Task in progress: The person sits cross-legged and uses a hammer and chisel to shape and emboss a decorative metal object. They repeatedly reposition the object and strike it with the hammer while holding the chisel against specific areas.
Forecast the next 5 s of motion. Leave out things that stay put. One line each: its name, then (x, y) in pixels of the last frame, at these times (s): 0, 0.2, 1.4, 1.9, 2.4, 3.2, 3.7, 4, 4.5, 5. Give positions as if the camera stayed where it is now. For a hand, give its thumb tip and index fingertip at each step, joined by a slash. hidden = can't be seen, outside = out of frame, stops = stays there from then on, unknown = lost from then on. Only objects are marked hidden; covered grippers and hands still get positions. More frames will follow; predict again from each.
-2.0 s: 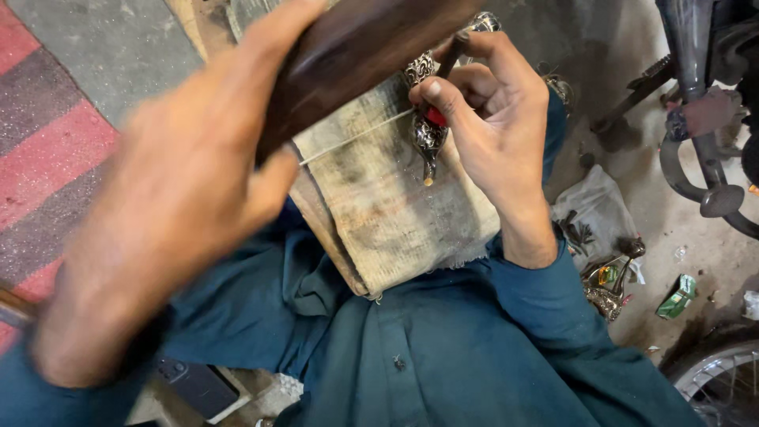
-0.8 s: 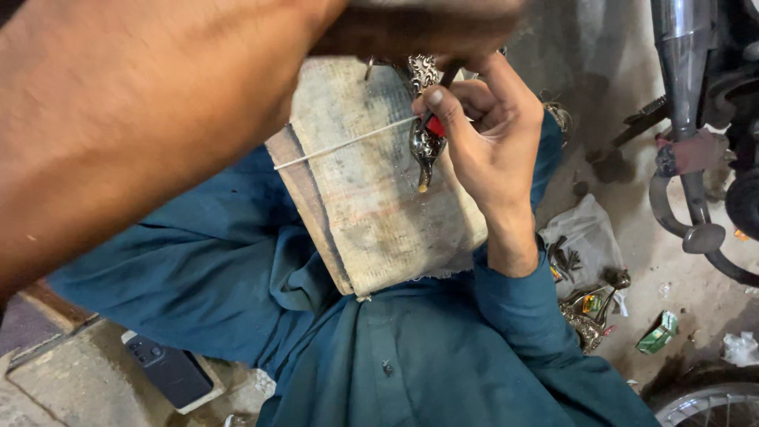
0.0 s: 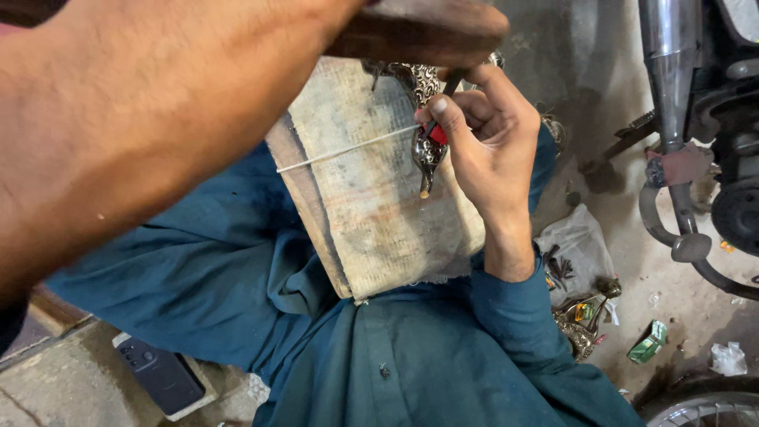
dark wooden mallet stick: hidden (367, 27) hidden hidden hidden (285, 248) (290, 285) (293, 310) stops
small steel chisel with red band: (448, 90) (449, 90) (426, 88) (419, 96) (424, 100) (531, 59) (495, 139) (509, 179) (503, 229) (475, 227)
engraved metal deer figurine: (426, 93) (426, 93) (426, 93) (426, 93) (426, 93) (426, 93) (440, 106) (449, 108) (439, 41) (413, 97)
white holding cord: (350, 149) (350, 149) (350, 149) (350, 149) (350, 149) (350, 149) (408, 127) (462, 159) (397, 214) (386, 218)
right hand: (439, 99)/(448, 70) (438, 98)/(446, 69) (410, 99)/(423, 73) (406, 101)/(417, 83) (432, 103)/(436, 85) (501, 32)/(520, 71) (470, 138)/(467, 115) (487, 176)/(483, 165) (463, 244)/(466, 230) (432, 243)/(430, 223)

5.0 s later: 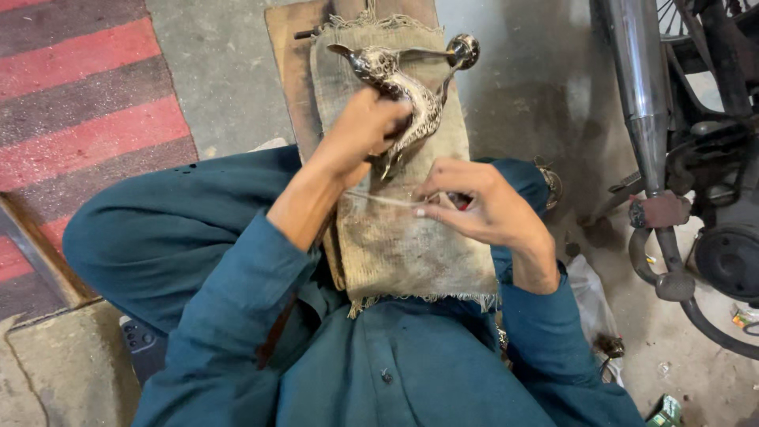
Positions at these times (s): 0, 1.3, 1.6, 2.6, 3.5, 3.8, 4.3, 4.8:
small steel chisel with red band: (457, 202) (489, 163) (495, 153) hidden (483, 85) (474, 87) (460, 92) (447, 96)
engraved metal deer figurine: (415, 104) (437, 126) (423, 134) (411, 121) (411, 114) (421, 111) stops
white holding cord: (385, 200) (414, 174) (416, 176) (443, 134) (439, 140) (369, 128) (381, 117) (372, 110)
left hand: (410, 105)/(419, 91) (387, 180)/(393, 142) (375, 193)/(374, 156) (353, 163)/(358, 144) (342, 148)/(350, 126) (299, 146)/(300, 138) (319, 125)/(327, 118) (304, 110)/(311, 94)
right hand: (420, 214)/(420, 196) (462, 162)/(481, 159) (465, 147)/(483, 147) (440, 65)/(473, 94) (467, 44)/(477, 93) (403, 93)/(419, 109) (458, 77)/(451, 82) (430, 102)/(419, 81)

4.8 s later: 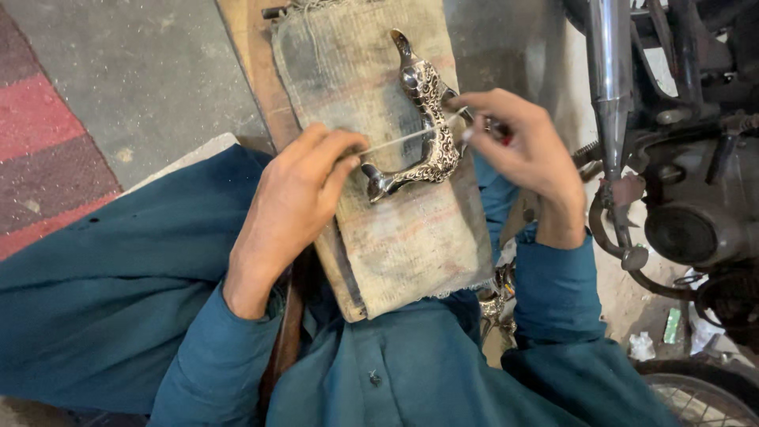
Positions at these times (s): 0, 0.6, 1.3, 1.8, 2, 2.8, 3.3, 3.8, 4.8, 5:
dark wooden mallet stick: (288, 332) (288, 332) (288, 332) (288, 332) (288, 332) (260, 216) (264, 192) (272, 161) (295, 103) (301, 113)
small steel chisel with red band: (496, 129) (501, 95) (507, 46) (503, 48) (492, 65) (443, 85) (483, 62) (404, 33) (379, 28) (387, 14)
white holding cord: (401, 139) (411, 139) (397, 81) (355, 89) stops
left hand: (350, 163)/(355, 141) (354, 173)/(389, 145) (368, 102)/(366, 93) (276, 180)/(265, 170) (291, 278)/(263, 257) (292, 270)/(256, 225) (297, 240)/(255, 195) (337, 227)/(287, 189) (302, 174)/(254, 108) (304, 183)/(267, 114)
right hand: (475, 135)/(460, 107) (463, 132)/(452, 107) (470, 47)/(472, 41) (502, 57)/(499, 45) (487, 71)/(483, 49) (440, 101)/(437, 76) (467, 66)/(482, 42) (406, 45)/(400, 26) (386, 44)/(365, 22) (403, 18)/outside

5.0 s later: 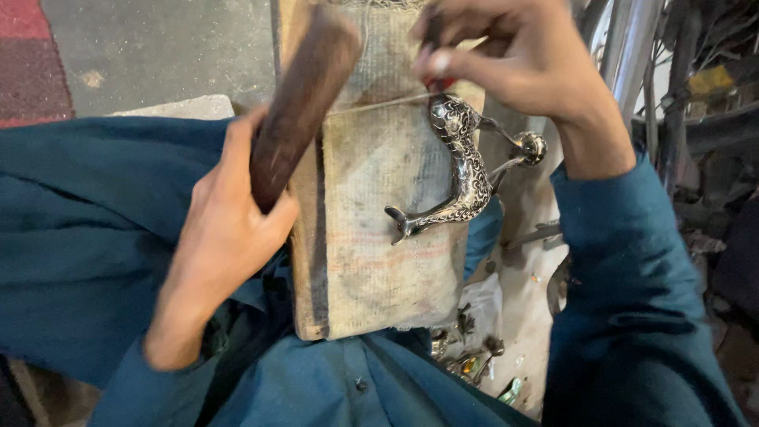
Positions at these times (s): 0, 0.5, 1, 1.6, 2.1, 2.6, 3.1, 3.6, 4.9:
dark wooden mallet stick: (300, 113) (186, 258) stops
small steel chisel with red band: (433, 53) (486, 238) (518, 221) hidden hidden hidden hidden hidden (461, 387)
engraved metal deer figurine: (467, 172) (451, 181) (508, 177) (590, 201) (458, 387) outside (391, 384) (356, 422) outside
left hand: (284, 197)/(267, 111) (319, 218)/(325, 163) (453, 178)/(493, 142) (554, 263)/(553, 184) outside outside (394, 409)/(393, 393) outside (290, 357)/(300, 331)
right hand: (448, 64)/(440, 36) (471, 220)/(504, 186) (560, 188)/(562, 132) (665, 162)/(594, 108) (441, 344)/(392, 321) (428, 325)/(408, 317) (372, 409)/(393, 384) (344, 388)/(349, 364) (465, 404)/(459, 383)

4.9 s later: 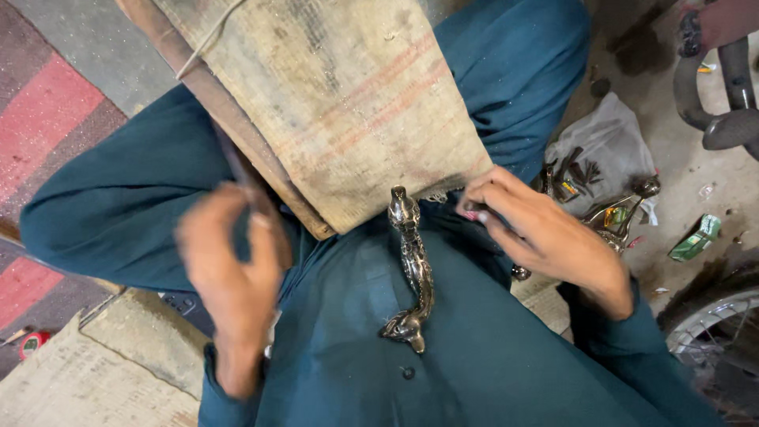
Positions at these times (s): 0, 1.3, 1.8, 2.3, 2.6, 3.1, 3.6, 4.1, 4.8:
dark wooden mallet stick: (249, 190) (248, 238) (294, 233) (297, 213) (307, 208) (302, 205) (295, 201) (301, 186) (294, 187)
small steel chisel with red band: (471, 210) (414, 197) (409, 200) (410, 200) hidden hidden hidden hidden hidden
left hand: (269, 224)/(251, 200) (299, 257)/(248, 225) (291, 280)/(266, 210) (295, 267)/(279, 182) (280, 254)/(290, 172) (273, 240)/(292, 167) (277, 223)/(298, 161) (272, 226)/(288, 149) (261, 217)/(289, 144)
right hand: (482, 226)/(466, 206) (412, 213)/(396, 193) (410, 217)/(393, 194) (413, 218)/(397, 196) (415, 215)/(400, 189) (418, 215)/(403, 193) (418, 215)/(410, 200) (415, 214)/(402, 196) (408, 205)/(392, 189)

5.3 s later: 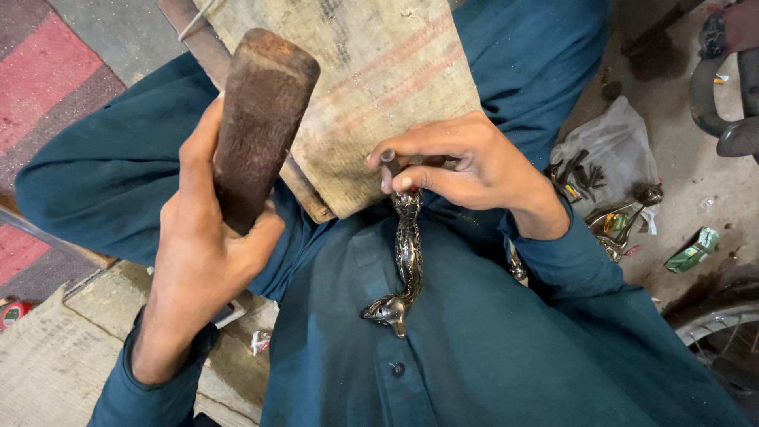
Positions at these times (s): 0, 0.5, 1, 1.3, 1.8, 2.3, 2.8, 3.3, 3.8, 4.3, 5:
dark wooden mallet stick: (257, 136) (294, 172) (268, 171) (299, 201) (426, 313) (345, 307) (326, 203) (326, 208) (292, 219) (332, 199) (301, 190)
small steel chisel with red band: (391, 166) (406, 175) (420, 183) (425, 195) (462, 182) (437, 160) (435, 186) hidden hidden hidden hidden
engraved metal deer figurine: (408, 251) (408, 251) (408, 251) (408, 251) (413, 239) (395, 228) (392, 241) stops
left hand: (263, 201)/(216, 96) (254, 202)/(273, 127) (263, 225)/(237, 136) (287, 261)/(264, 176) (410, 349)/(391, 281) (351, 292)/(316, 248) (314, 257)/(291, 172) (275, 210)/(318, 163) (285, 206)/(350, 167) (297, 187)/(344, 145) (300, 173)/(350, 144)
right hand: (400, 182)/(377, 159) (405, 196)/(387, 171) (419, 199)/(404, 180) (421, 210)/(407, 189) (457, 188)/(460, 167) (438, 170)/(427, 145) (434, 188)/(437, 175) (434, 203)/(440, 183) (441, 194)/(447, 178) (450, 190)/(453, 179) (455, 187)/(451, 180)

